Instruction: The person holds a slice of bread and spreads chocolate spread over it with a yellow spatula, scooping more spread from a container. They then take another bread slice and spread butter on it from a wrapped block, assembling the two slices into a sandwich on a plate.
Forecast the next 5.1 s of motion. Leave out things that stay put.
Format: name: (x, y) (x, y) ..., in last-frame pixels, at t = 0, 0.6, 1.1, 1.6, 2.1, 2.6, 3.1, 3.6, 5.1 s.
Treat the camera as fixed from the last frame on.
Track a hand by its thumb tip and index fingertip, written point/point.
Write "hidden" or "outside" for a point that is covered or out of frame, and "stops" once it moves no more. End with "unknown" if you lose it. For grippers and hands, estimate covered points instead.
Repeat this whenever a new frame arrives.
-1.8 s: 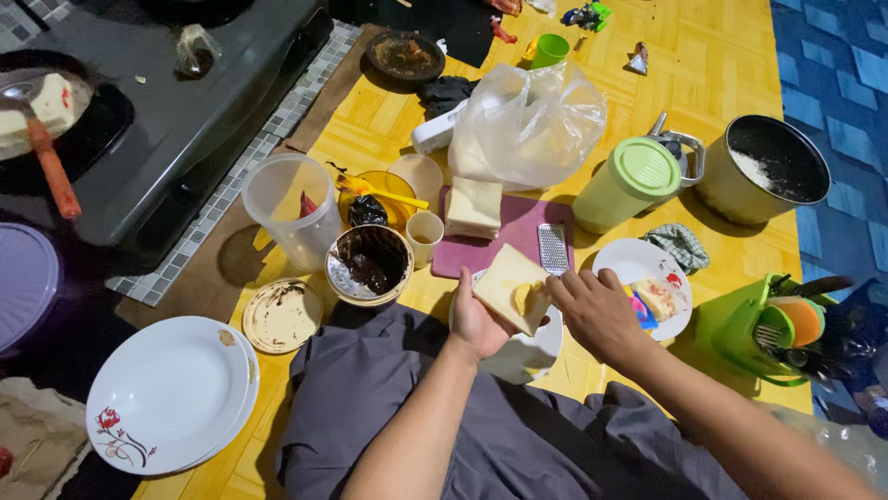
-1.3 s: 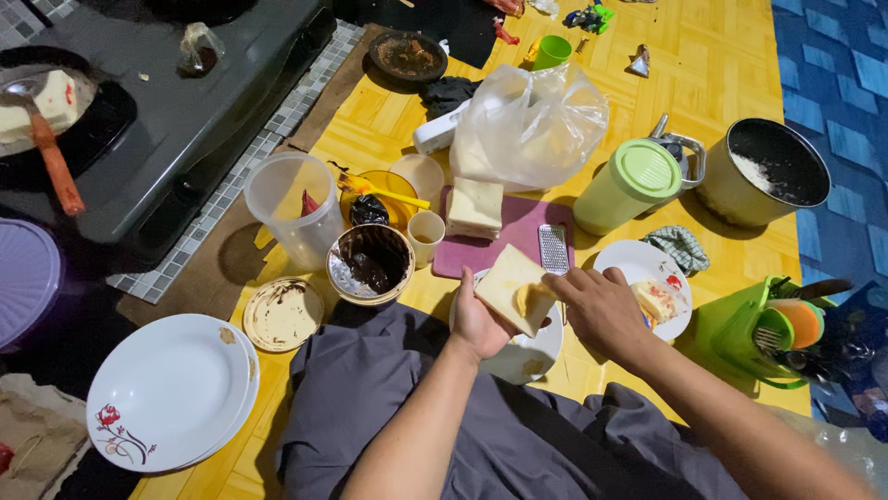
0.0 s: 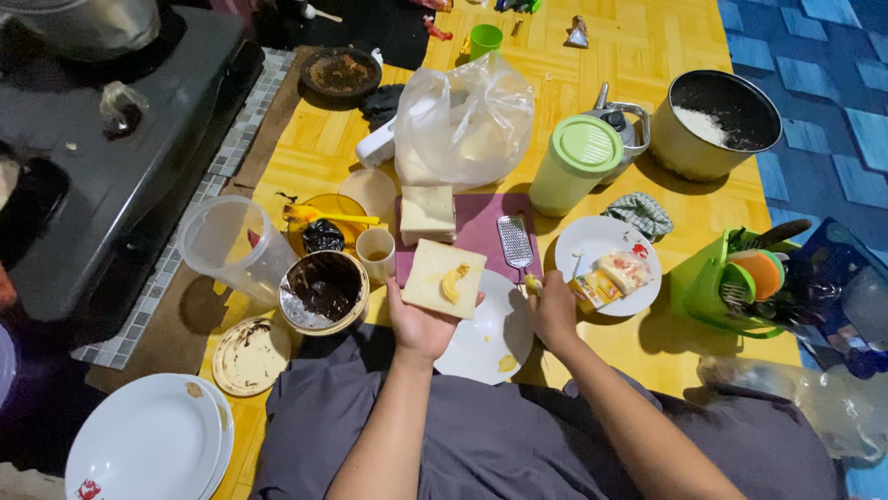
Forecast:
slice of white bread: (444, 278) (447, 280) (452, 280) (462, 283) (465, 283) (461, 282) (474, 289) stops
small table knife: (574, 268) (574, 268) (575, 275) (528, 291) (493, 312) (477, 320) (499, 287) (472, 316) (478, 308)
yellow cheese box: (594, 290) (618, 301) stops
left hand: (384, 277)/(440, 251) (387, 276)/(445, 253) (389, 276)/(450, 254) (405, 273)/(464, 256) (415, 277)/(465, 257) (416, 278)/(463, 259) (430, 279)/(477, 264) (430, 281)/(475, 266) (426, 279)/(469, 265)
right hand: (533, 291)/(546, 283) (563, 291)/(574, 287) (580, 293)/(593, 280) (546, 321)/(543, 299) (522, 342)/(503, 307) (506, 354)/(488, 323) (525, 323)/(510, 292) (503, 346)/(487, 319) (509, 345)/(491, 313)

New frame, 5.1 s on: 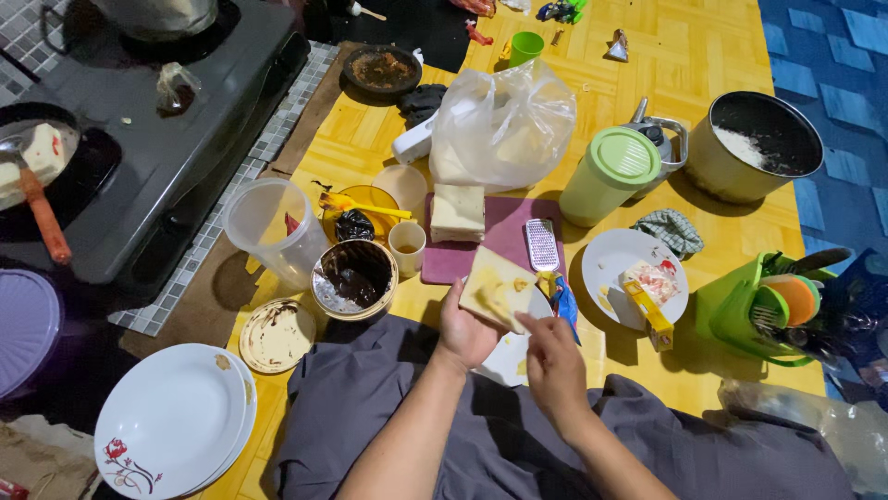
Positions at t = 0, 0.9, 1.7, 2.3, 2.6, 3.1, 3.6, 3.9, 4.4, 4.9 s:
slice of white bread: (498, 289) (493, 287) (497, 291) (501, 296) (506, 303) (508, 305) (517, 318) (517, 318) (495, 290) (483, 280)
small table knife: (508, 310) (495, 323) (543, 287) (527, 305) (535, 286) (517, 301) (515, 293) (519, 291) (516, 305) (487, 326)
left hand: (457, 278)/(499, 267) (446, 276)/(498, 266) (446, 269)/(505, 263) (453, 271)/(506, 271) (469, 274)/(518, 279) (472, 275)/(521, 278) (486, 283)/(531, 288) (484, 283)/(528, 288) (452, 273)/(501, 268) (442, 270)/(485, 259)
right hand: (534, 349)/(519, 316) (531, 357)/(513, 327) (566, 323)/(556, 294) (563, 329)/(549, 306) (567, 320)/(553, 294) (554, 328)/(536, 303) (549, 331)/(532, 300) (556, 324)/(538, 298) (551, 338)/(534, 311) (529, 356)/(510, 331)

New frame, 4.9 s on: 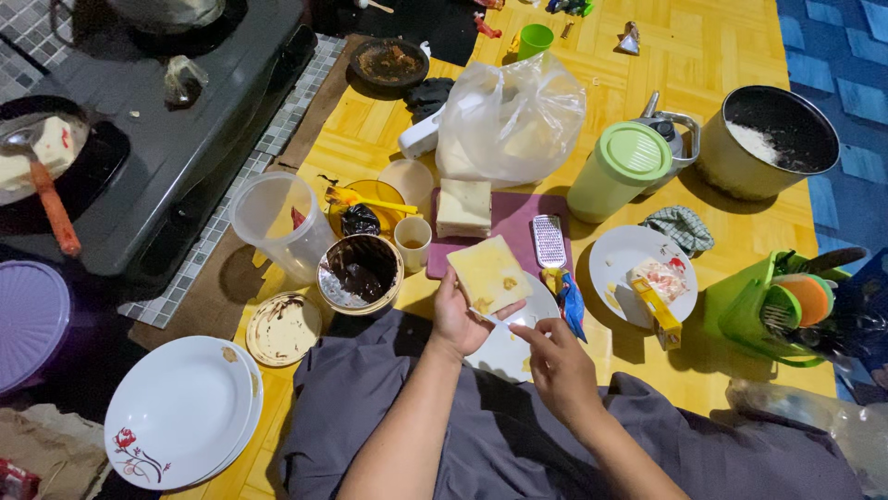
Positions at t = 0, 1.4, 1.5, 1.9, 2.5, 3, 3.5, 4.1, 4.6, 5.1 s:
slice of white bread: (490, 275) (517, 295) (516, 295) (520, 300) (494, 276) (488, 274) (492, 278) (486, 274) (491, 276) (494, 279)
small table knife: (494, 321) (516, 301) (522, 310) (519, 308) (522, 307) (497, 322) (507, 304) (524, 309) (532, 290) (517, 303)
left hand: (448, 264)/(492, 253) (481, 274)/(526, 275) (479, 272)/(523, 273) (483, 275)/(527, 277) (453, 265)/(497, 254) stops
right hand: (536, 351)/(516, 326) (553, 329)/(534, 303) (560, 334)/(540, 311) (557, 332)/(538, 310) (555, 336)/(539, 315) (536, 347)/(520, 324) (536, 340)/(519, 313) (542, 340)/(531, 314) (549, 326)/(537, 299) (542, 337)/(527, 309)

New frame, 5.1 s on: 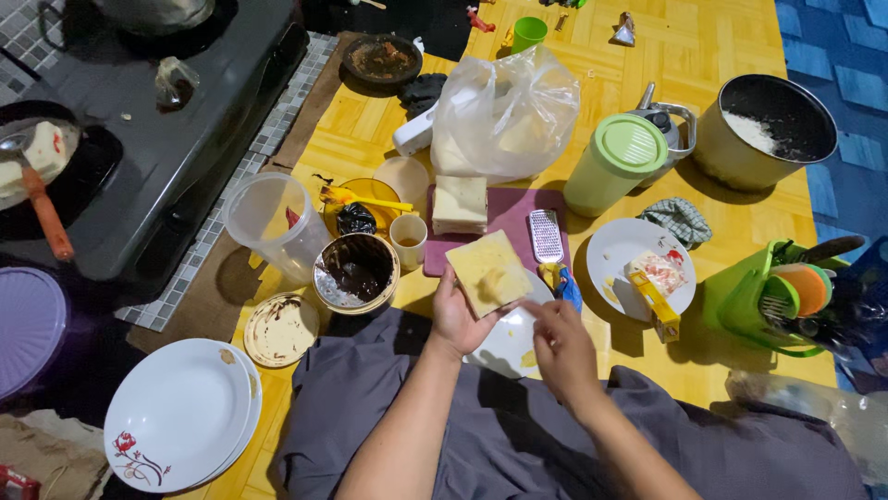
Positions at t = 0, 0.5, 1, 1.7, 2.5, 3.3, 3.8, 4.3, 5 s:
slice of white bread: (490, 274) (490, 275) (498, 263) (486, 278) (490, 278) (501, 289) (502, 289) (489, 277) (499, 284)
small table knife: (513, 297) (500, 316) (553, 287) (497, 311) (500, 307) (511, 293) (500, 310) (529, 294) (517, 287)
left hand: (446, 263)/(491, 251) (446, 264)/(489, 252) (429, 259)/(503, 253) (427, 263)/(489, 251) (438, 259)/(491, 251) (454, 263)/(508, 262) (454, 263)/(506, 263) (438, 261)/(490, 251) (448, 264)/(499, 258)
right hand: (539, 331)/(523, 303) (534, 340)/(516, 318) (567, 317)/(557, 293) (530, 352)/(513, 321) (534, 342)/(518, 318) (542, 323)/(524, 296) (539, 333)/(515, 313) (556, 326)/(540, 303) (544, 318)/(528, 294)

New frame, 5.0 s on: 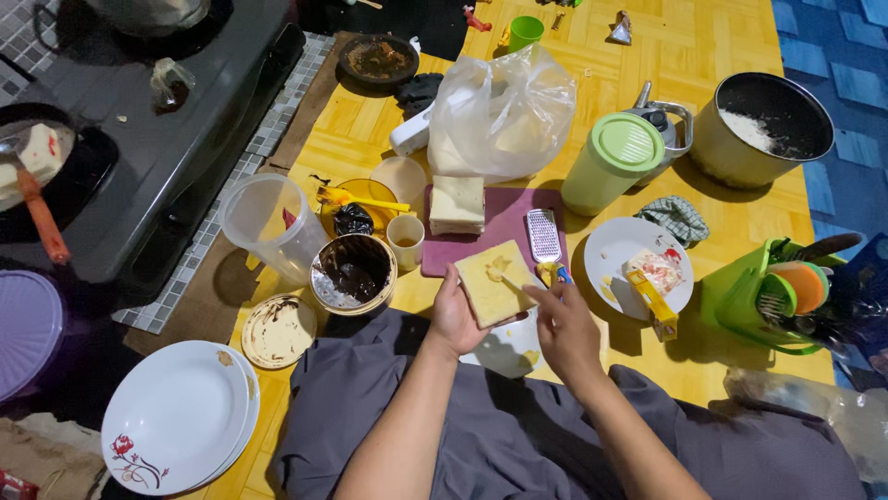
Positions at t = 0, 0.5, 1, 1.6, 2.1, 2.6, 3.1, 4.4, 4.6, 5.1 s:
slice of white bread: (497, 282) (495, 278) (490, 267) (491, 266) (481, 273) (479, 275) (474, 271) (465, 286) (486, 306) (500, 320)
small table knife: (515, 285) (544, 282) (511, 306) (523, 292) (536, 281) (509, 301) (503, 311) (604, 258) (606, 258) (597, 268)
left hand: (446, 262)/(497, 256) (433, 259)/(496, 257) (444, 261)/(491, 253) (424, 261)/(493, 255) (415, 261)/(485, 248) (421, 262)/(480, 246) (415, 261)/(474, 245) (413, 263)/(463, 259) (442, 271)/(486, 285) (479, 286)/(453, 277)
right hand: (542, 316)/(526, 292) (568, 318)/(554, 295) (540, 334)/(524, 312) (549, 324)/(536, 300) (559, 320)/(547, 293) (538, 335)/(523, 309) (533, 342)/(516, 315) (620, 292)/(615, 267) (624, 292)/(618, 264) (614, 301)/(607, 272)

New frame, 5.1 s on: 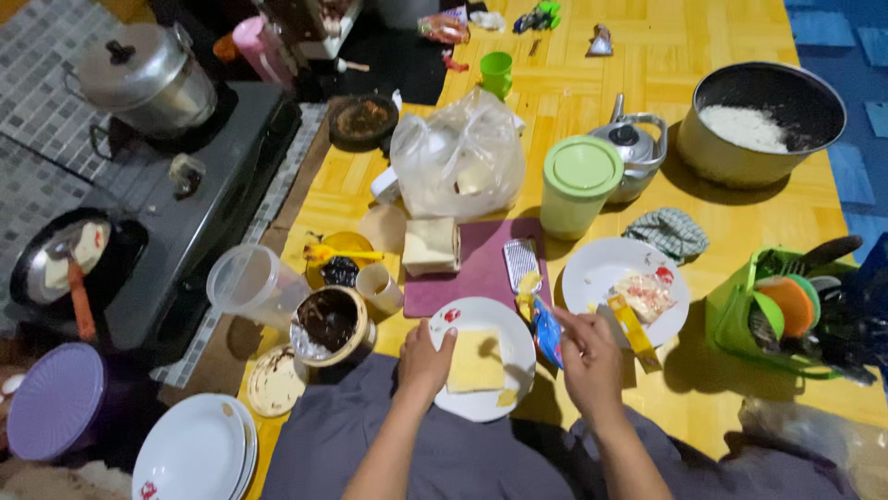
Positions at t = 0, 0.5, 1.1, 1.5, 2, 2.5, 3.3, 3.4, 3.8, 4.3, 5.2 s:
slice of white bread: hidden hidden (440, 188) (442, 187) (437, 134) (436, 298) (453, 363) (452, 366) (442, 361) stops
small table knife: (545, 306) (548, 297) (544, 300) (544, 301) (552, 294) (520, 323) (470, 360) (468, 363) (451, 371) (474, 357) (453, 373)
clear plastic bread bag: (457, 158) (454, 159) (440, 173) (439, 173) (453, 162) stops
left hand: (451, 328)/(430, 320) (470, 166)/(475, 170) (433, 177)/(429, 171) (429, 181)/(428, 171) (424, 150)/(419, 133) (387, 282)/(424, 266) (395, 361)/(454, 337) (398, 360)/(452, 338) (389, 358)/(439, 332) (391, 356)/(443, 333) (386, 356)/(435, 331)
right hand: (566, 339)/(554, 310) (569, 332)/(562, 301) (568, 337)/(561, 309) (566, 336)/(561, 309) (569, 326)/(564, 301) (541, 360)/(530, 332) (504, 394)/(485, 365) (502, 397)/(481, 369) (492, 408)/(468, 379) (505, 390)/(486, 364) (493, 401)/(470, 377)

